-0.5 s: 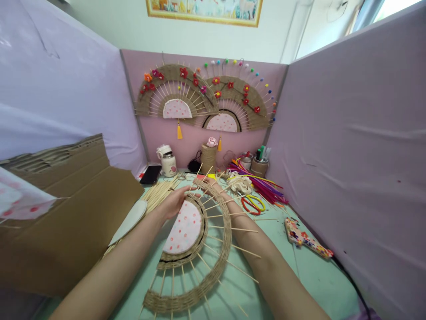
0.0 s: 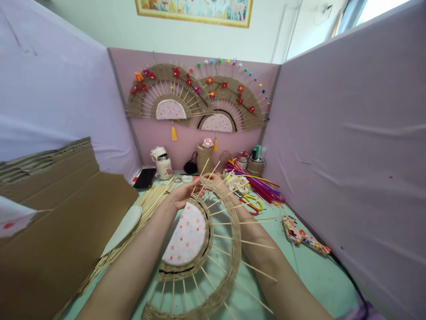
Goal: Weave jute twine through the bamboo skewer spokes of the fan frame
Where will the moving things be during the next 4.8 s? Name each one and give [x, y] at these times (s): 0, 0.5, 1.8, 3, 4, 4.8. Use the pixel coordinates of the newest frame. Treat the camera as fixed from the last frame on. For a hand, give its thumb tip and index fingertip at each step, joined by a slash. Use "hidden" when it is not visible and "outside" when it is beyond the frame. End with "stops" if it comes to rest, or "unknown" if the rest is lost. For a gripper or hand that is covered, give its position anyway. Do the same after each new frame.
semicircular fan frame with bamboo spokes: [207, 249] [208, 250] [209, 250] [201, 241] [199, 247] [198, 247]
left hand: [199, 180]/[204, 182] [199, 179]/[208, 177] [198, 183]/[204, 183] [193, 180]/[197, 179] [190, 173]/[189, 178] [190, 179]/[191, 180]
right hand: [198, 176]/[202, 180] [205, 172]/[205, 174] [209, 176]/[208, 175] [212, 187]/[215, 187] [216, 182]/[217, 184] [219, 173]/[220, 176]

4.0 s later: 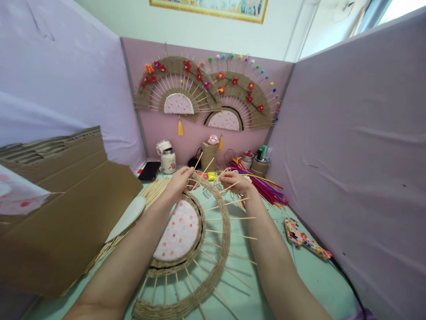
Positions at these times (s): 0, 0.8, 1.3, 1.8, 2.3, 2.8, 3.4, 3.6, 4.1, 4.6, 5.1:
semicircular fan frame with bamboo spokes: [200, 240] [199, 240] [198, 239] [196, 240] [192, 243] [185, 238] [182, 236] [181, 236] [180, 234] [181, 232] [200, 202]
jute twine strand: [221, 180] [223, 174] [226, 168] [217, 189] [214, 190] [217, 188] [224, 188] [221, 190] [206, 192] [215, 189] [222, 187]
left hand: [195, 168]/[194, 172] [195, 173]/[196, 175] [193, 173]/[194, 174] [193, 169]/[193, 173] [193, 175]/[196, 176] [181, 170]/[182, 170] [175, 169]/[177, 169] [173, 168]/[175, 168] [171, 167]/[173, 166] [174, 169]/[175, 169] [183, 171]/[187, 177]
right hand: [221, 179]/[221, 180] [224, 170]/[224, 173] [229, 164]/[227, 165] [217, 193]/[215, 191] [214, 193]/[211, 193] [219, 183]/[217, 185] [226, 183]/[227, 186] [221, 187]/[222, 190] [207, 199]/[199, 196] [198, 192]/[187, 193] [219, 174]/[209, 171]

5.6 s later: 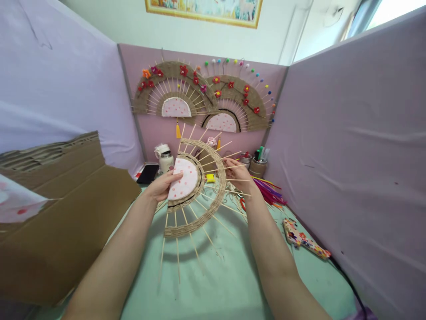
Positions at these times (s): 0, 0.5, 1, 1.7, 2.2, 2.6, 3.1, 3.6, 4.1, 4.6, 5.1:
semicircular fan frame with bamboo spokes: [200, 185] [193, 183] [190, 182] [188, 177] [188, 177] [187, 176] [184, 175] [182, 170] [181, 166] stops
jute twine strand: [228, 186] [228, 185] [226, 182] [224, 181] [221, 185] [223, 185] [220, 180] [220, 177] stops
left hand: [184, 177]/[187, 171] [177, 175]/[180, 171] [175, 175]/[176, 170] [171, 170]/[173, 164] [171, 169]/[173, 164] [170, 169]/[171, 163] [168, 167]/[167, 161] [163, 163]/[163, 157] stops
right hand: [226, 161]/[222, 161] [228, 166]/[224, 168] [227, 166]/[225, 169] [227, 165]/[224, 163] [220, 171]/[216, 168] [223, 169]/[217, 168] [219, 169]/[217, 169] [220, 164]/[216, 164] [224, 163]/[220, 162] stops

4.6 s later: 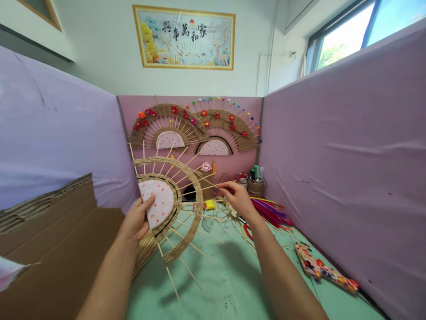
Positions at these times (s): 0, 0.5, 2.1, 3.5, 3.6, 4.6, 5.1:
semicircular fan frame with bamboo spokes: [176, 197] [178, 197] [198, 191] [179, 190] [177, 184] [170, 182] [172, 183]
jute twine strand: [218, 204] [221, 206] hidden [237, 191] [237, 191] [231, 205] [231, 204]
left hand: [156, 198]/[156, 189] [157, 198]/[159, 190] [192, 215]/[196, 209] [182, 216]/[183, 211] [182, 216]/[183, 211] [180, 211]/[181, 207] [176, 209]/[178, 204]

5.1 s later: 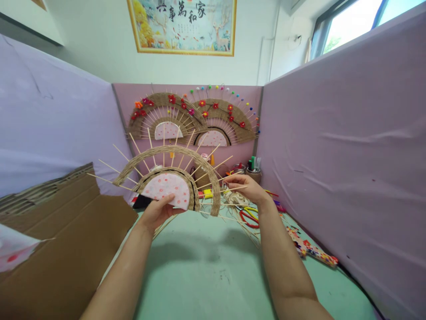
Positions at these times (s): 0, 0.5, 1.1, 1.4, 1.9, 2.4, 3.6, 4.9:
semicircular fan frame with bamboo spokes: [170, 172] [165, 171] [173, 166] [182, 160] [182, 164] [180, 166] [177, 163] [191, 218]
jute twine strand: [226, 191] [230, 185] [237, 181] [243, 176] [230, 197] [227, 196] [227, 196] [223, 239]
left hand: [175, 196]/[177, 191] [171, 194]/[172, 191] [178, 187]/[180, 180] [186, 180]/[186, 175] [186, 184]/[187, 180] [184, 183]/[185, 178] [183, 180]/[184, 175] [194, 237]/[202, 233]
right hand: [228, 185]/[223, 182] [237, 179]/[234, 179] [245, 173]/[243, 175] [252, 163]/[250, 167] [236, 186]/[233, 184] [237, 187]/[233, 184] [229, 190]/[229, 191] [215, 254]/[211, 253]

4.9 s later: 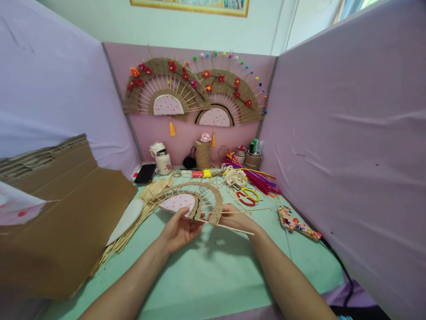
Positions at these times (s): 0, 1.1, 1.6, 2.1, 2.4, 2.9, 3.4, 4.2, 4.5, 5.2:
semicircular fan frame with bamboo spokes: [189, 193] [182, 190] [177, 187] [175, 183] [179, 184] stops
jute twine strand: [218, 212] [217, 176] [233, 146] [234, 180] [219, 218] [219, 214] [218, 209] [218, 196] [222, 216] [227, 217]
left hand: [192, 209]/[199, 207] [193, 218]/[201, 204] [185, 219]/[192, 202] [181, 216]/[187, 200] [184, 216]/[191, 200] [186, 216]/[194, 200] [186, 216]/[193, 199] [186, 216]/[194, 198] [186, 216]/[194, 199] [187, 219]/[197, 200]
right hand: [211, 223]/[207, 222] [211, 171]/[212, 169] [232, 105]/[227, 106] [246, 164]/[239, 160] [223, 179]/[225, 181] unknown

